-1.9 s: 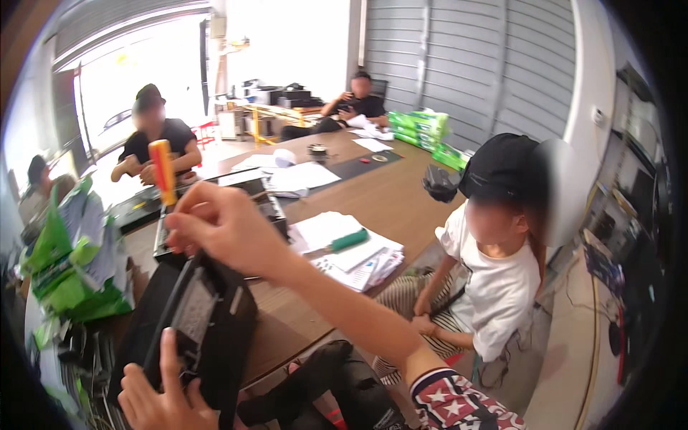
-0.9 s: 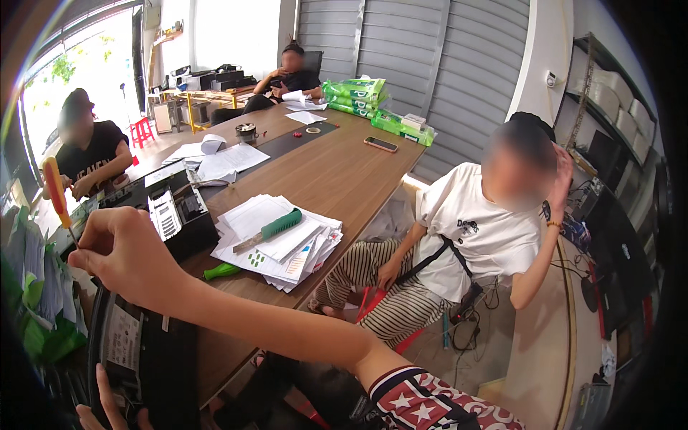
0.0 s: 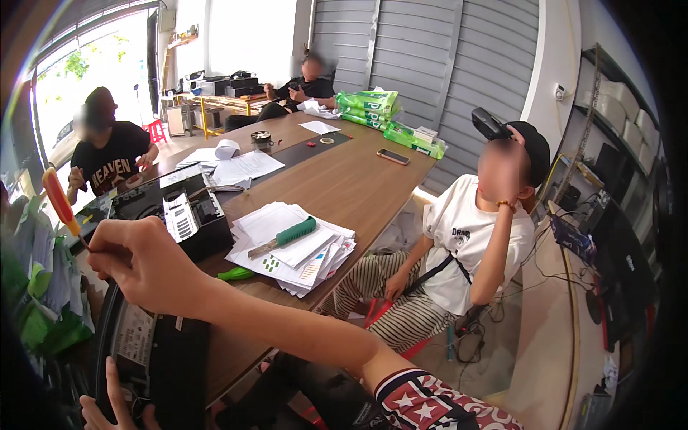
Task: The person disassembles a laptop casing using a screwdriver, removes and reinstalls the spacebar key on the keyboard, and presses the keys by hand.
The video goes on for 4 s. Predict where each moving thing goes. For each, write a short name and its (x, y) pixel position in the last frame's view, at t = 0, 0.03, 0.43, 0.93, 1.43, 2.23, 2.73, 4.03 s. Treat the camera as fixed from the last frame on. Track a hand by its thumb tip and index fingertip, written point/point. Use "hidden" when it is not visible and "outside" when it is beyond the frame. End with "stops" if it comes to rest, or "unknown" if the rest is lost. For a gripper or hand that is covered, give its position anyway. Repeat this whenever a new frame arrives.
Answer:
black laptop: (148, 349) (148, 350) (152, 352) (133, 362) (113, 372) (117, 369) hidden (115, 366)
red and yellow screwdriver: (71, 223) (70, 222) (85, 202) (89, 211) (87, 208) (99, 191) (85, 199) (95, 183)
right hand: (96, 256)/(101, 255) (95, 255)/(100, 255) (103, 241)/(95, 182) (89, 245)/(90, 208) (87, 189)/(81, 218) (103, 161)/(89, 196) (88, 159)/(77, 206) (87, 169)/(81, 203)

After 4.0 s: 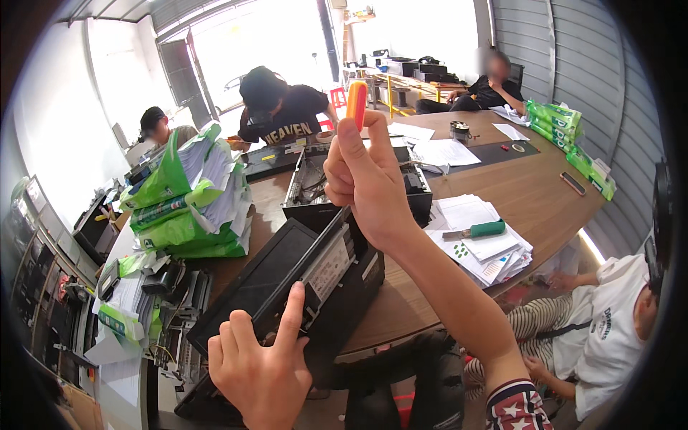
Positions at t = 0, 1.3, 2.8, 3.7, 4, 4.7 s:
black laptop: (288, 292) (256, 344) (291, 289) (281, 284) (286, 310) (269, 300)
red and yellow screwdriver: (354, 124) (372, 137) (340, 108) (315, 100) (269, 115) (256, 106)
left hand: (297, 342)/(300, 287) (321, 323)/(313, 280) (295, 342)/(296, 288) (290, 338)/(297, 285) (293, 331)/(314, 276) (295, 338)/(295, 291)
right hand: (353, 108)/(325, 137) (418, 111)/(398, 107) (332, 203)/(336, 188) (331, 187)/(324, 184) (359, 182)/(354, 181) (331, 200)/(331, 199)

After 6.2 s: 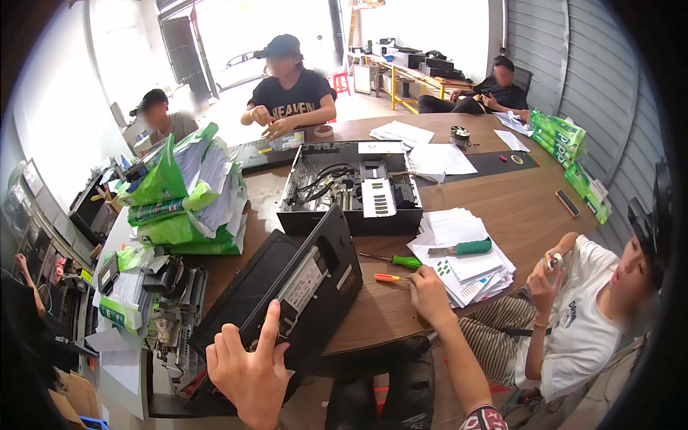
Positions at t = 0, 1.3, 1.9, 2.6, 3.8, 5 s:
black laptop: (290, 301) (284, 301) (275, 308) (280, 309) (273, 311) (289, 313)
red and yellow screwdriver: (398, 281) (385, 270) stops
green-handled knife: (462, 248) (452, 245) (370, 260) (369, 265) (340, 280) (362, 288)
left hand: (281, 347)/(273, 305) (286, 348)/(282, 312) (284, 349)/(283, 313) (288, 348)/(288, 313) (277, 345)/(265, 301) (280, 349)/(271, 304)
right hand: (409, 282)/(408, 277) (455, 254)/(460, 240) (401, 276)/(405, 247) (399, 274)/(401, 248) (353, 291)/(359, 266) (351, 301)/(361, 275)

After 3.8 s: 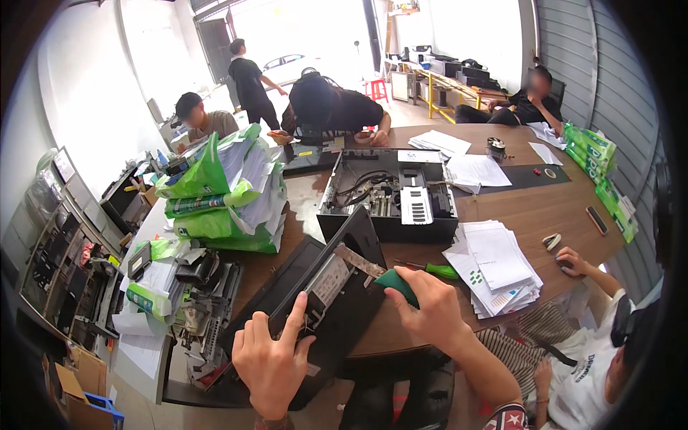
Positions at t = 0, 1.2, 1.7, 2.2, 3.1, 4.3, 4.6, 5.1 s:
black laptop: (310, 306) (325, 309) (337, 305) (330, 306) (329, 308) (316, 321) (326, 321) (328, 304)
red and yellow screwdriver: (419, 276) (419, 276) (419, 276) (419, 276) (426, 271) (435, 270) (443, 273) (429, 269)
green-handled knife: (385, 276) (400, 286) (496, 276) (508, 253) stops
left hand: (308, 340)/(304, 296) (312, 344)/(309, 298) (309, 344)/(309, 298) (310, 349)/(309, 303) (318, 345)/(298, 298) (322, 347)/(314, 298) (323, 348)/(317, 301) (301, 319)/(288, 264)
right hand: (388, 292)/(397, 269) (386, 302)/(398, 277) (478, 296)/(494, 280) (449, 280)/(454, 271) (440, 282)/(443, 282) (449, 275)/(450, 276) (449, 276)/(451, 276) (442, 277)/(444, 276)

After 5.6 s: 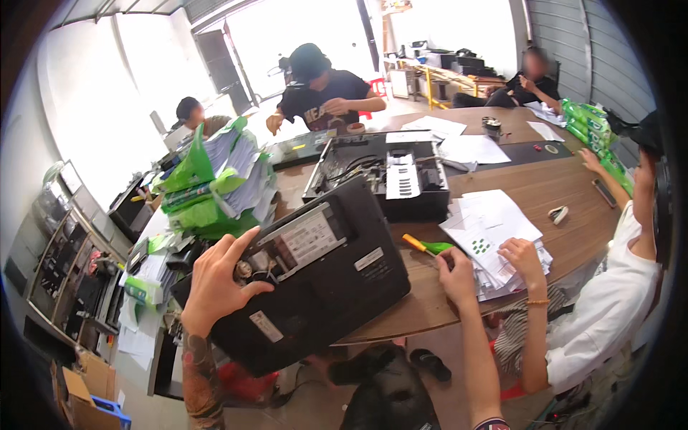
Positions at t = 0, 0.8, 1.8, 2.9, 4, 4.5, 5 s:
black laptop: (301, 277) (307, 267) (287, 283) (298, 288) (276, 288) (289, 282) (288, 279)
red and yellow screwdriver: (420, 247) (415, 249) (412, 247) (418, 248) (435, 356) (422, 355) (361, 294)
left hand: (269, 291)/(255, 228) (237, 248)/(233, 225) (215, 327)/(200, 309) (279, 376)/(252, 357) (220, 356)/(212, 346) (276, 219)/(271, 234) (276, 222)/(273, 232)
right hand: (437, 258)/(439, 258) (421, 259)/(424, 258) (438, 257)/(440, 258) (445, 252)/(446, 258) (423, 342)/(429, 339) (416, 336)/(413, 333) (346, 273)/(357, 275)

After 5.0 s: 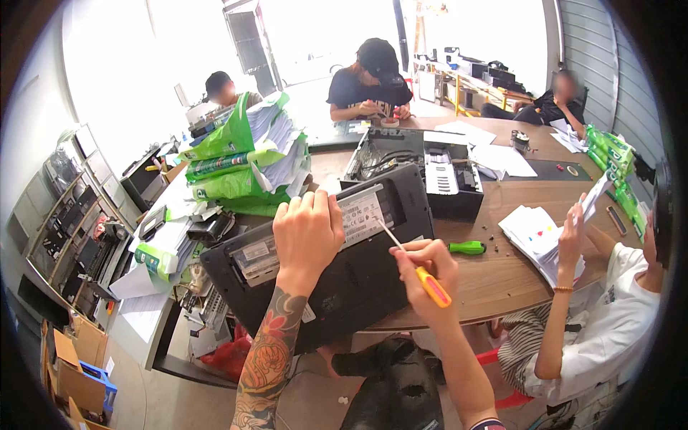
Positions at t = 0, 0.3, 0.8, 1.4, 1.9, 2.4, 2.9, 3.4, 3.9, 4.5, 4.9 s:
red and yellow screwdriver: (424, 275) (426, 260) (439, 227) (415, 168) (397, 163) (406, 170) (405, 180) (411, 175) (412, 179) (447, 177) (444, 196)
right hand: (395, 257)/(406, 260) (402, 242)/(408, 249) (418, 217)/(429, 224) (390, 175)/(395, 188) (376, 176)/(383, 184) (384, 184)/(389, 195) (386, 186)/(391, 197) (389, 183)/(394, 192) (392, 184)/(396, 194) (425, 174)/(422, 183) (417, 188)/(416, 190)

